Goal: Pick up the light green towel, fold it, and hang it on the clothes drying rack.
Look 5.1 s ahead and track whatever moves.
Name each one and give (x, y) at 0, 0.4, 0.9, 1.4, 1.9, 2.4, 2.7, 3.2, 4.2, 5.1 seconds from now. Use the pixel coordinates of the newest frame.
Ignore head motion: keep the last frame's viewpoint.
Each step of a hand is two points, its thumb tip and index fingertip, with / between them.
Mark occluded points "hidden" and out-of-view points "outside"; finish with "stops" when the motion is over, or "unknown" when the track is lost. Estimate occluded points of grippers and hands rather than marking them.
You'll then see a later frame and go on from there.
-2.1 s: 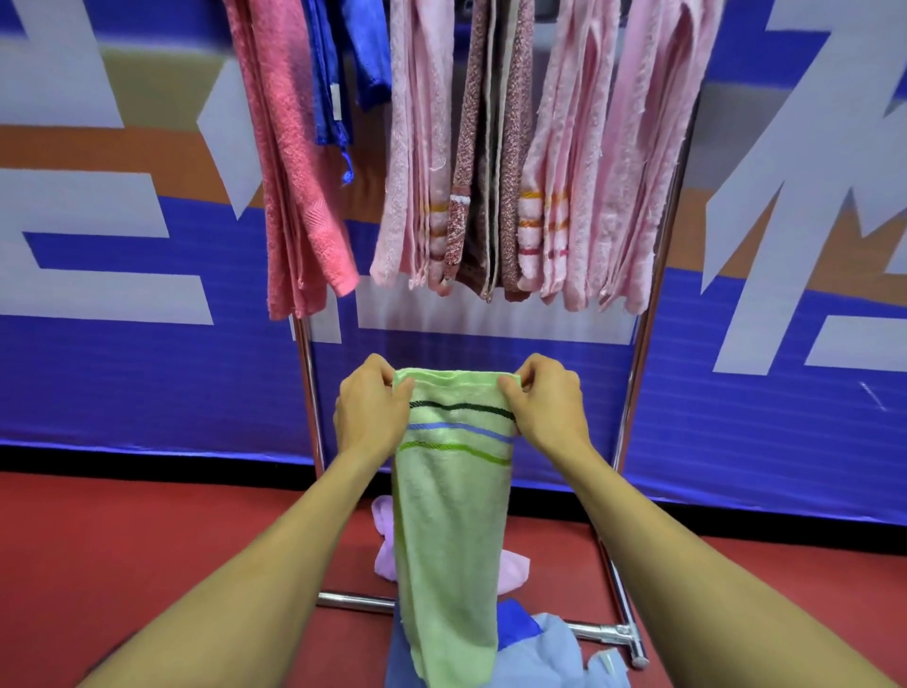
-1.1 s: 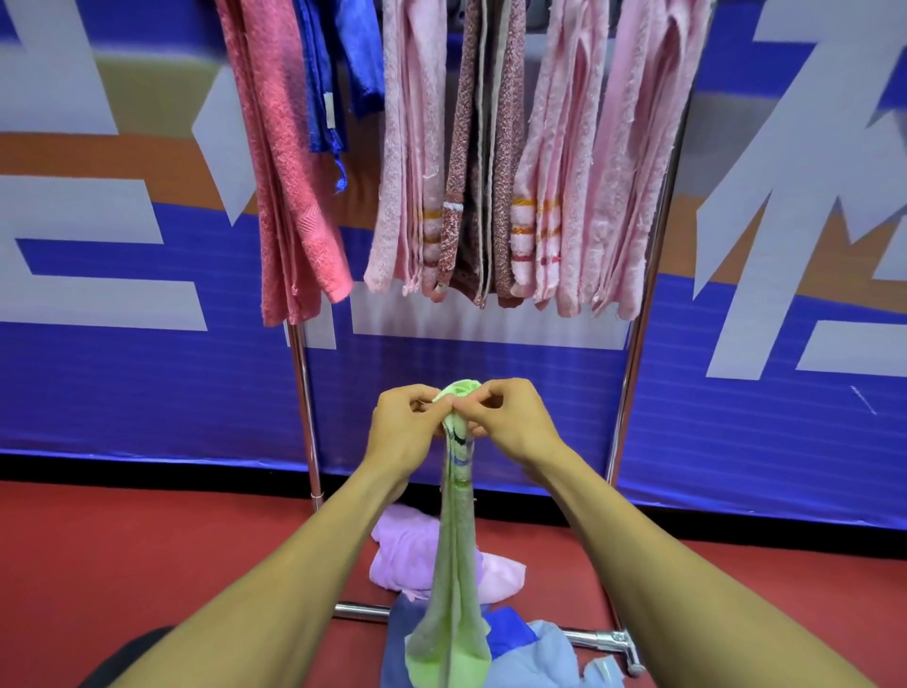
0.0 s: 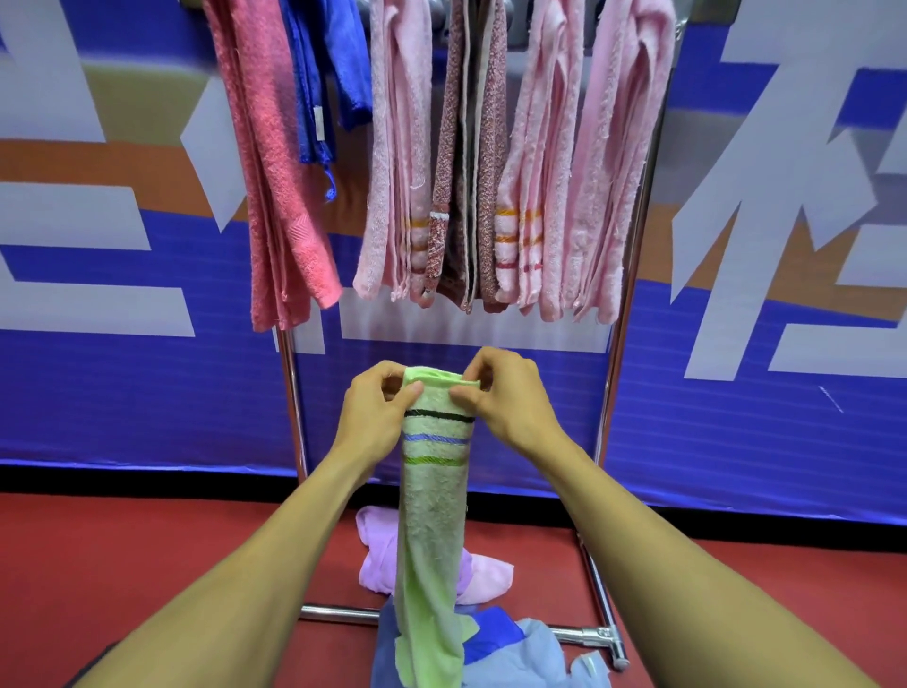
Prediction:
light green striped towel: (432, 522) (443, 510) (439, 509) (448, 504) (429, 514) (462, 513) (459, 494) (456, 503) (368, 263) (233, 114)
left hand: (418, 384)/(419, 383) (441, 381)/(442, 366) (435, 365)/(452, 390) (447, 396)/(426, 356) (441, 398)/(439, 358) (433, 394)/(439, 381) (459, 417)/(430, 446) (451, 421)/(425, 462) (321, 144)/(360, 182) outside
right hand: (450, 387)/(468, 389) (443, 388)/(448, 369) (444, 407)/(447, 421) (467, 375)/(470, 416) (435, 421)/(430, 429) (437, 417)/(441, 429) (448, 424)/(451, 435) (440, 438)/(440, 450) (397, 168)/(374, 194) outside

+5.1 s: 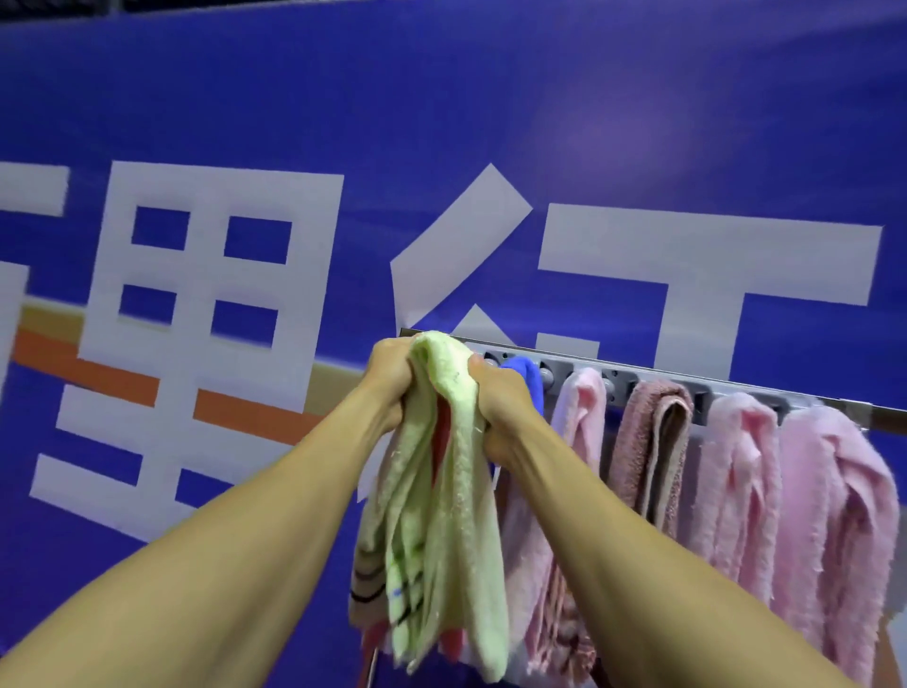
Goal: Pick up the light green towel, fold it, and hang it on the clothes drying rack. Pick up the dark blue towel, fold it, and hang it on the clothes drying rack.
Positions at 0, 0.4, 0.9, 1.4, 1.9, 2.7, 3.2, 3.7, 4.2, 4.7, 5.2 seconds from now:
light green striped towel: (442, 504) (434, 472) (438, 494) (465, 505) outside stops
left hand: (433, 360)/(448, 359) (439, 353)/(435, 350) (436, 386)/(440, 382) (429, 480)/(438, 493) outside outside outside outside outside outside outside
right hand: (466, 365)/(463, 375) (489, 349)/(480, 360) (488, 370)/(482, 397) (469, 467)/(473, 502) outside outside outside outside outside outside outside

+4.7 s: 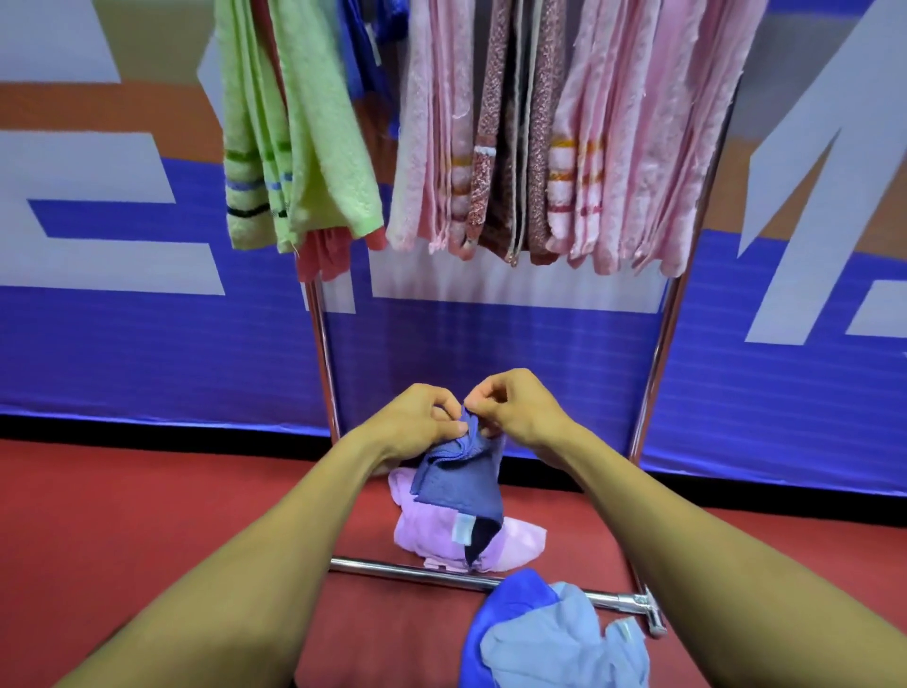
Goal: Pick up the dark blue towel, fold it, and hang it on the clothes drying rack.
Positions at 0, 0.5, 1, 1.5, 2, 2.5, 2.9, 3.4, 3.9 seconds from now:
dark blue towel: (461, 479) (439, 494) (474, 458) (424, 489) (433, 468) (457, 465) (466, 487) (452, 476) (448, 444)
left hand: (461, 430)/(455, 428) (440, 396)/(449, 398) (418, 434)/(410, 435) (373, 384)/(371, 392) (432, 388)/(427, 390) (453, 387)/(459, 385) (470, 403)/(471, 387) (445, 391)/(439, 386) (402, 363)/(398, 361)
right hand: (469, 406)/(469, 416) (437, 413)/(460, 407) (490, 381)/(481, 391) (489, 426)/(525, 431) (485, 408)/(458, 396) (452, 392)/(469, 393) (453, 387)/(475, 400) (461, 387)/(484, 396) (486, 374)/(497, 380)

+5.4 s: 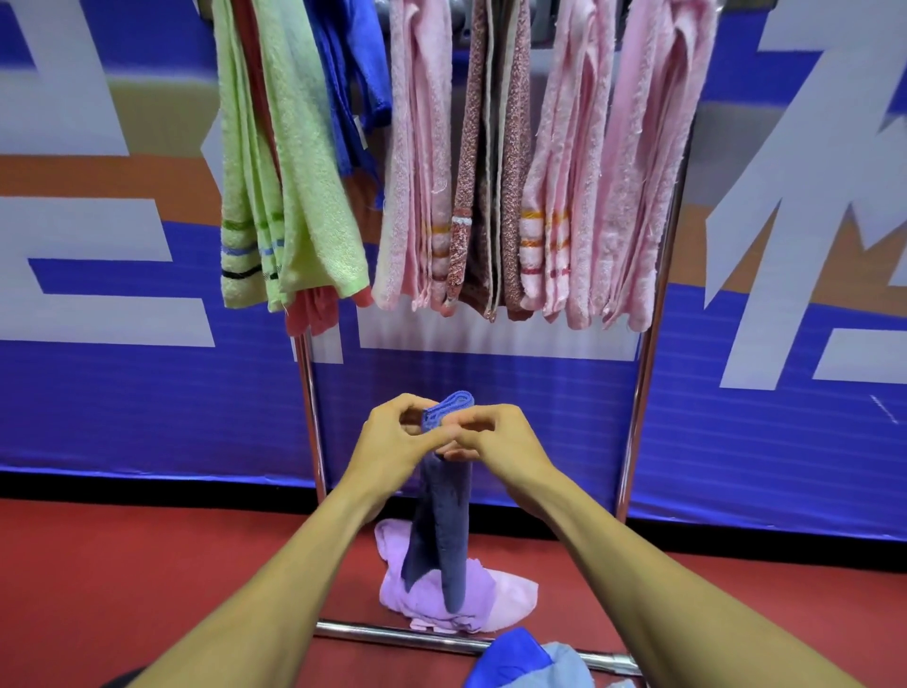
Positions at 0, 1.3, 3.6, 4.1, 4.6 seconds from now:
dark blue towel: (444, 504) (479, 505) outside (352, 43) (346, 9)
left hand: (457, 429)/(447, 415) (441, 421)/(441, 397) outside (338, 19)/(334, 13) outside
right hand: (454, 439)/(437, 432) (448, 446)/(447, 451) unknown

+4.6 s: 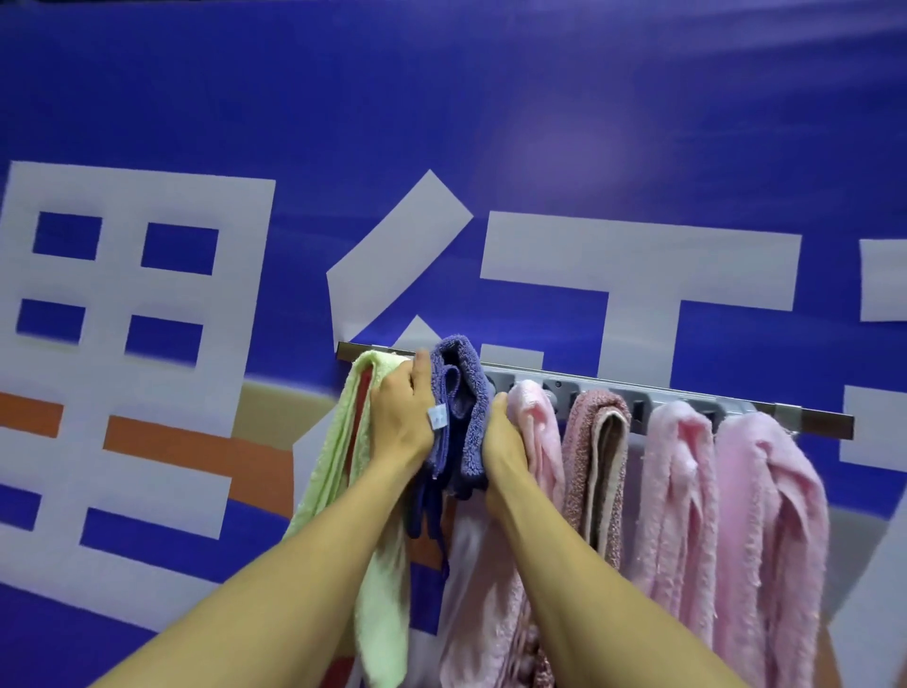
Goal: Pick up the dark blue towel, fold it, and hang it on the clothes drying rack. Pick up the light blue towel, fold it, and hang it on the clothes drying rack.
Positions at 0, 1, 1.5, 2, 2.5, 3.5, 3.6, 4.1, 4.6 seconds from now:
dark blue towel: (459, 400) (447, 621) stops
left hand: (425, 355)/(429, 396) (434, 483)/(426, 536) outside outside outside outside outside outside outside
right hand: (500, 387)/(475, 423) (486, 492)/(459, 524) outside outside outside outside outside outside outside

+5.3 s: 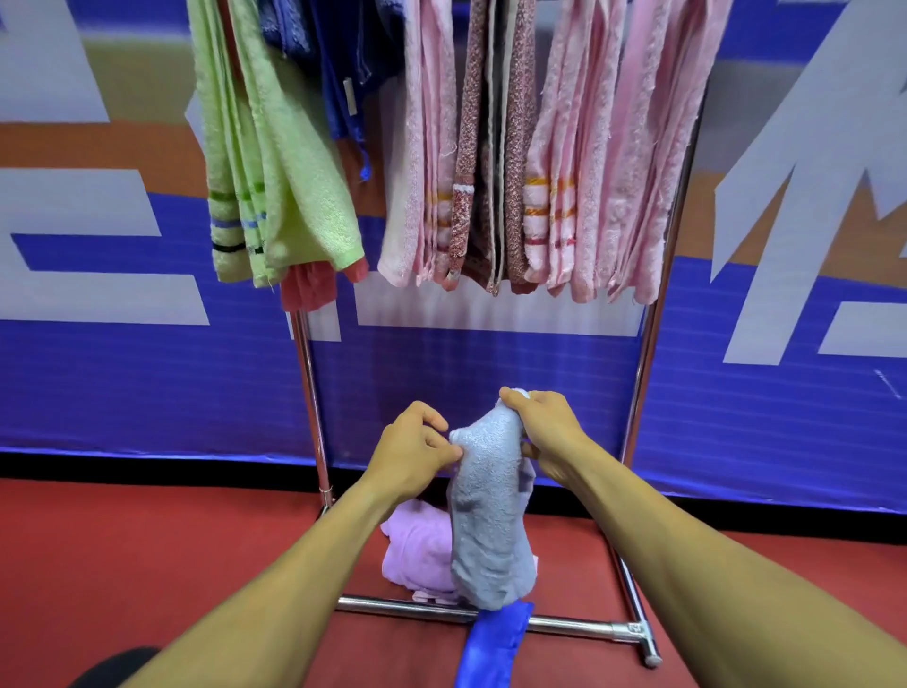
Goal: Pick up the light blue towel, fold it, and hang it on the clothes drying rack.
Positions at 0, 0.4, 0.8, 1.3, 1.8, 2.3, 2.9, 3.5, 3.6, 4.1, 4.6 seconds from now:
light blue towel: (490, 504) (464, 521) (420, 574) (479, 524) (455, 527) (453, 540) (462, 524) (462, 535) (467, 534) stops
left hand: (458, 452)/(444, 432) (445, 426)/(448, 401) (457, 431)/(449, 407) (450, 450)/(422, 447) (439, 457)/(426, 447) (443, 439)/(435, 416) (385, 428)/(359, 436) (455, 418)/(458, 386) (454, 426)/(460, 387) (429, 408)/(430, 394) (442, 402)/(451, 385)
right hand: (498, 392)/(497, 411) (466, 424)/(462, 407) (469, 425)/(465, 422) (532, 386)/(525, 392) (499, 395)/(506, 403) (462, 408)/(474, 425) (550, 389)/(563, 404) (463, 400)/(456, 402) (467, 403)/(459, 398) (458, 408)/(461, 404) (447, 408)/(440, 398)

